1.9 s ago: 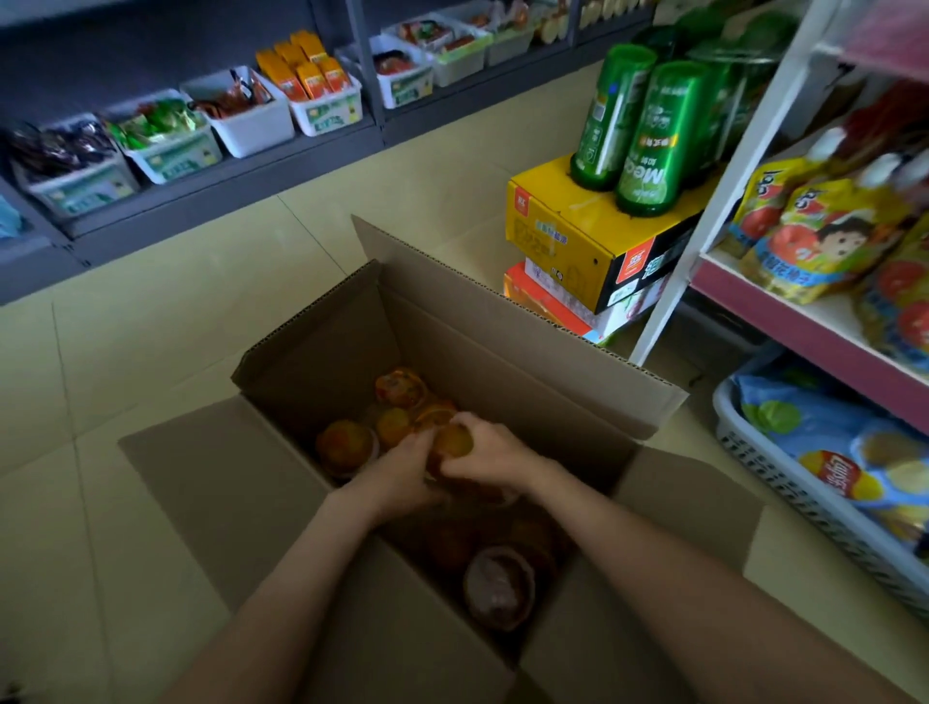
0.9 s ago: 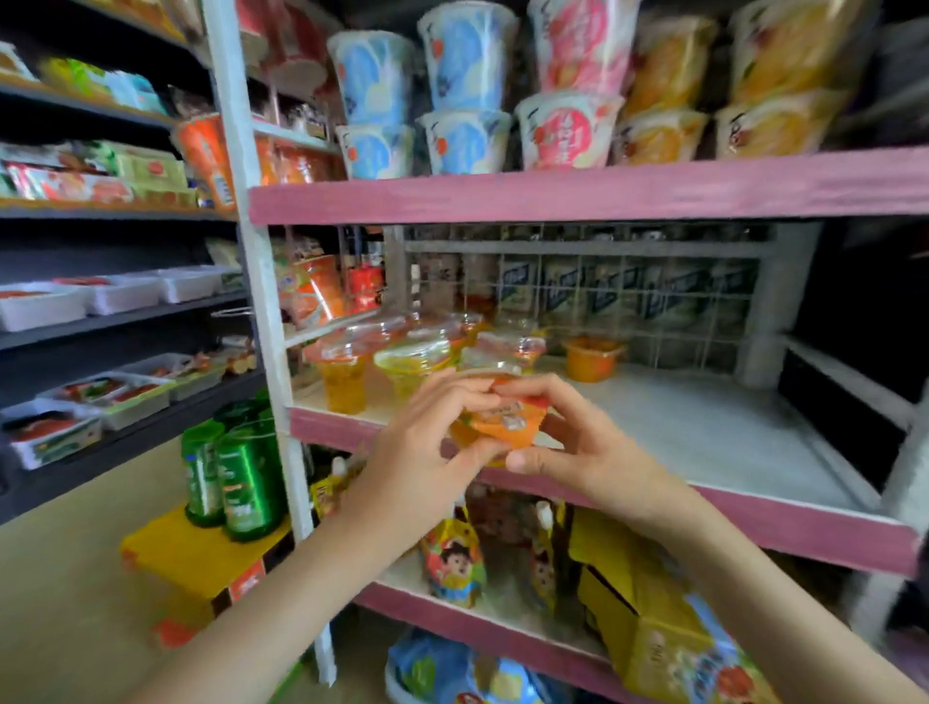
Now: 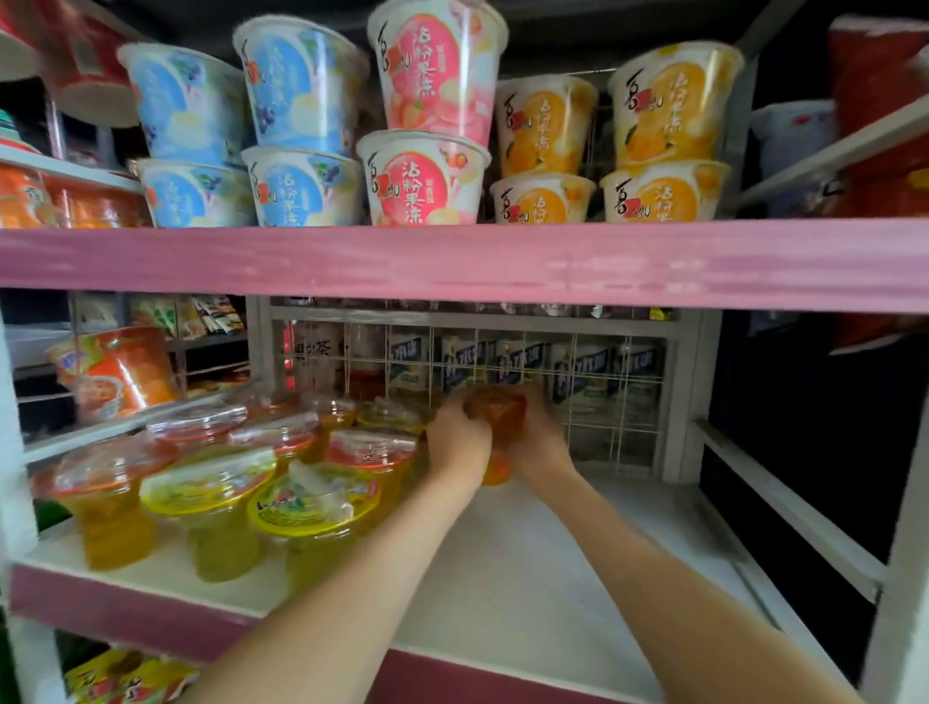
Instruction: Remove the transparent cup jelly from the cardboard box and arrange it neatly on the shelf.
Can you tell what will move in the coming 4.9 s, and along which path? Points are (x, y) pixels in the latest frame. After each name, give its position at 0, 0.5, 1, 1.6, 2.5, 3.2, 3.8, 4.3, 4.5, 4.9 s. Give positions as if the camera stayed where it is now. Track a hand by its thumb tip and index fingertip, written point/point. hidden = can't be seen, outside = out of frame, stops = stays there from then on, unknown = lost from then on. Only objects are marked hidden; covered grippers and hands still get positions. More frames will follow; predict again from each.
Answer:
orange jelly cup: hidden hidden hidden hidden hidden hidden hidden (256, 403) (434, 463) (479, 486)
left hand: (471, 399)/(474, 380) (464, 407)/(461, 379) (409, 539)/(434, 503) unknown
right hand: (500, 401)/(503, 397) (481, 417)/(502, 378) (464, 499)/(452, 461) unknown

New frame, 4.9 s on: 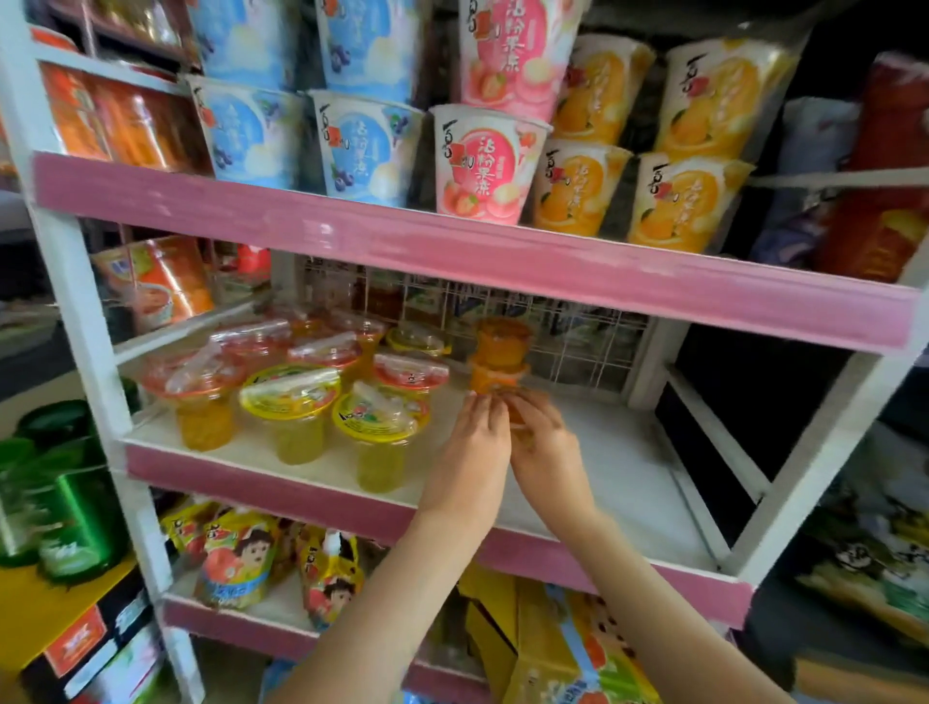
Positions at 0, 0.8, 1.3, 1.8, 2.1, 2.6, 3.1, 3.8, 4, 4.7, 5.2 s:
orange jelly cup: outside outside outside outside outside outside outside outside outside (472, 500) (534, 413)
left hand: (478, 442)/(491, 385) (482, 525)/(497, 453) outside outside outside outside outside outside outside (446, 453)/(457, 438) (506, 386)/(508, 365)
right hand: (503, 431)/(498, 400) (505, 456)/(512, 402) outside outside outside outside outside outside outside (484, 454)/(464, 460) (552, 384)/(530, 387)

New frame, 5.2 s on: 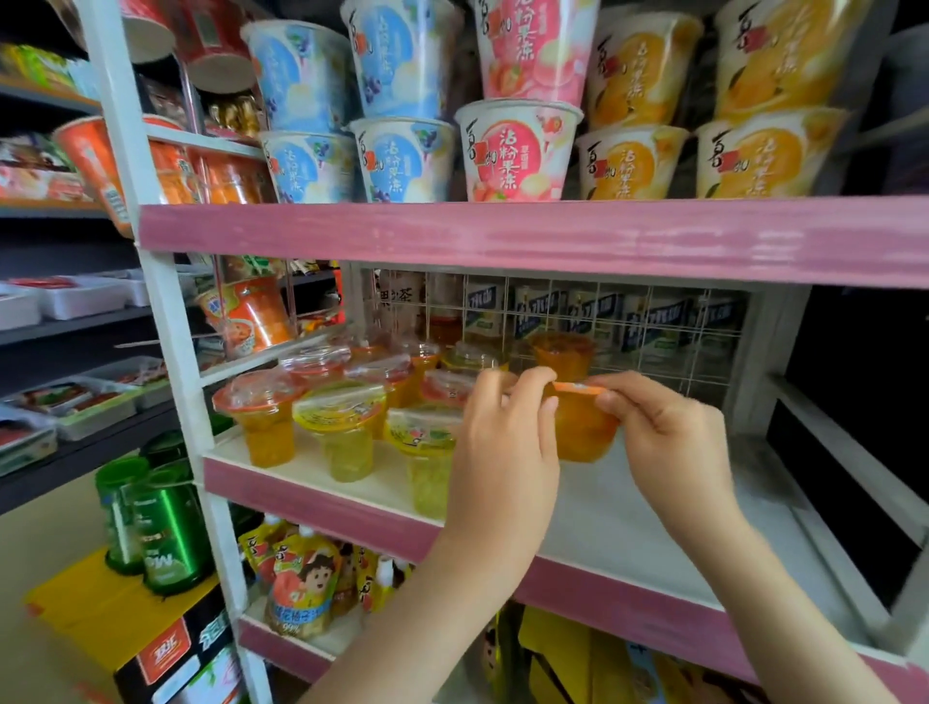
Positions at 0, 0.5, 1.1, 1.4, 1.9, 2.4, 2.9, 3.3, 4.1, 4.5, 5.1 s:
orange jelly cup: (581, 421) (551, 385) (549, 391) stops
orange jelly cup: hidden hidden hidden hidden hidden hidden hidden hidden outside outside (527, 501)
left hand: (546, 391)/(549, 369) (532, 409)/(529, 359) (540, 391)/(551, 336) (523, 427)/(536, 382) outside outside outside outside outside (183, 539)/(248, 521) (496, 511)/(509, 511)
right hand: (603, 390)/(574, 391) (564, 414)/(542, 374) (542, 409)/(540, 361) (554, 406)/(546, 363) outside outside outside outside outside (264, 613)/(278, 506) (540, 525)/(535, 485)

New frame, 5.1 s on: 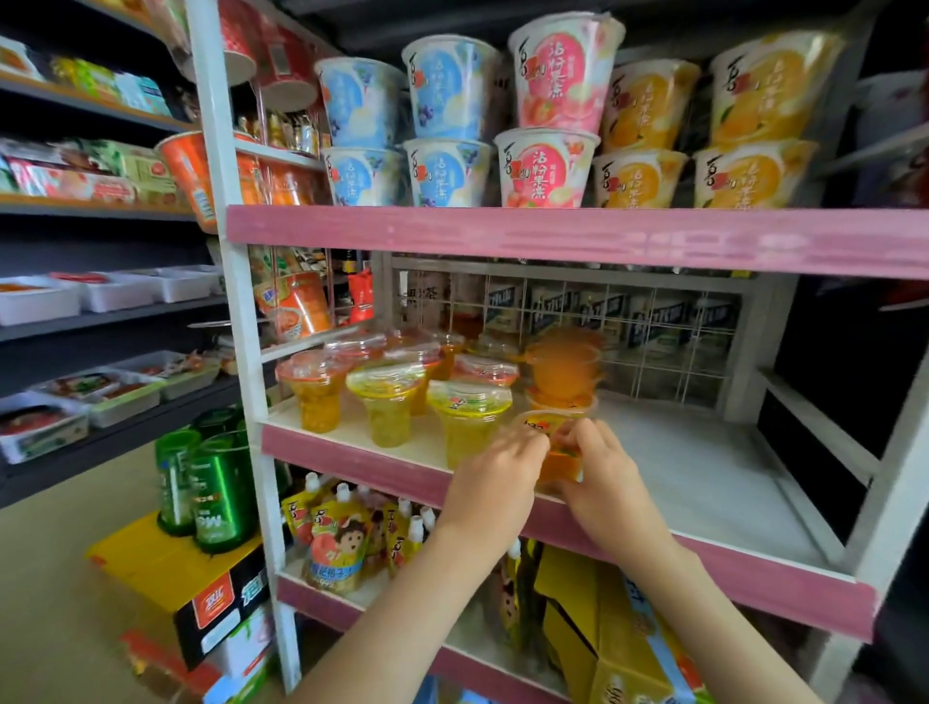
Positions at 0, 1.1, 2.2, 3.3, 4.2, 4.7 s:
orange jelly cup: hidden hidden outside outside (561, 391) (570, 409)
left hand: (523, 464)/(533, 467) outside outside outside (521, 335)/(539, 323) (555, 366)/(565, 363)
right hand: (558, 482)/(555, 447) outside outside outside (592, 362)/(572, 367) (589, 373)/(586, 383)

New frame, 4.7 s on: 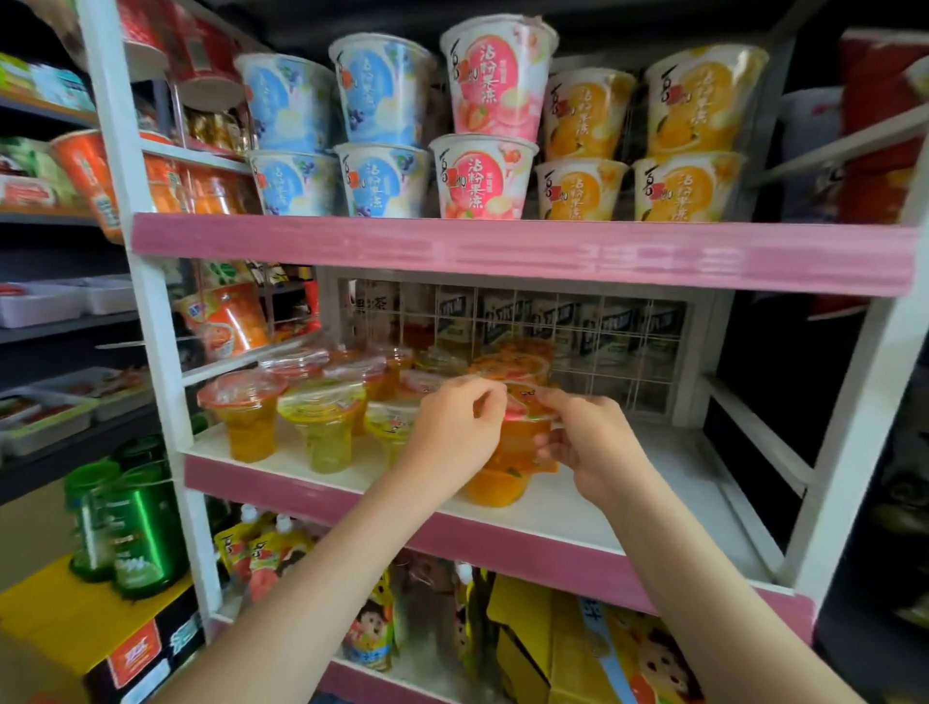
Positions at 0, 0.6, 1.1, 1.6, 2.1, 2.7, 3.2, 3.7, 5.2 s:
orange jelly cup: (520, 425) (498, 414) stops
left hand: (498, 384)/(510, 379) (475, 389)/(487, 376) outside outside outside outside outside outside unknown
right hand: (535, 388)/(534, 399) (543, 375)/(560, 342) outside outside outside outside outside outside unknown

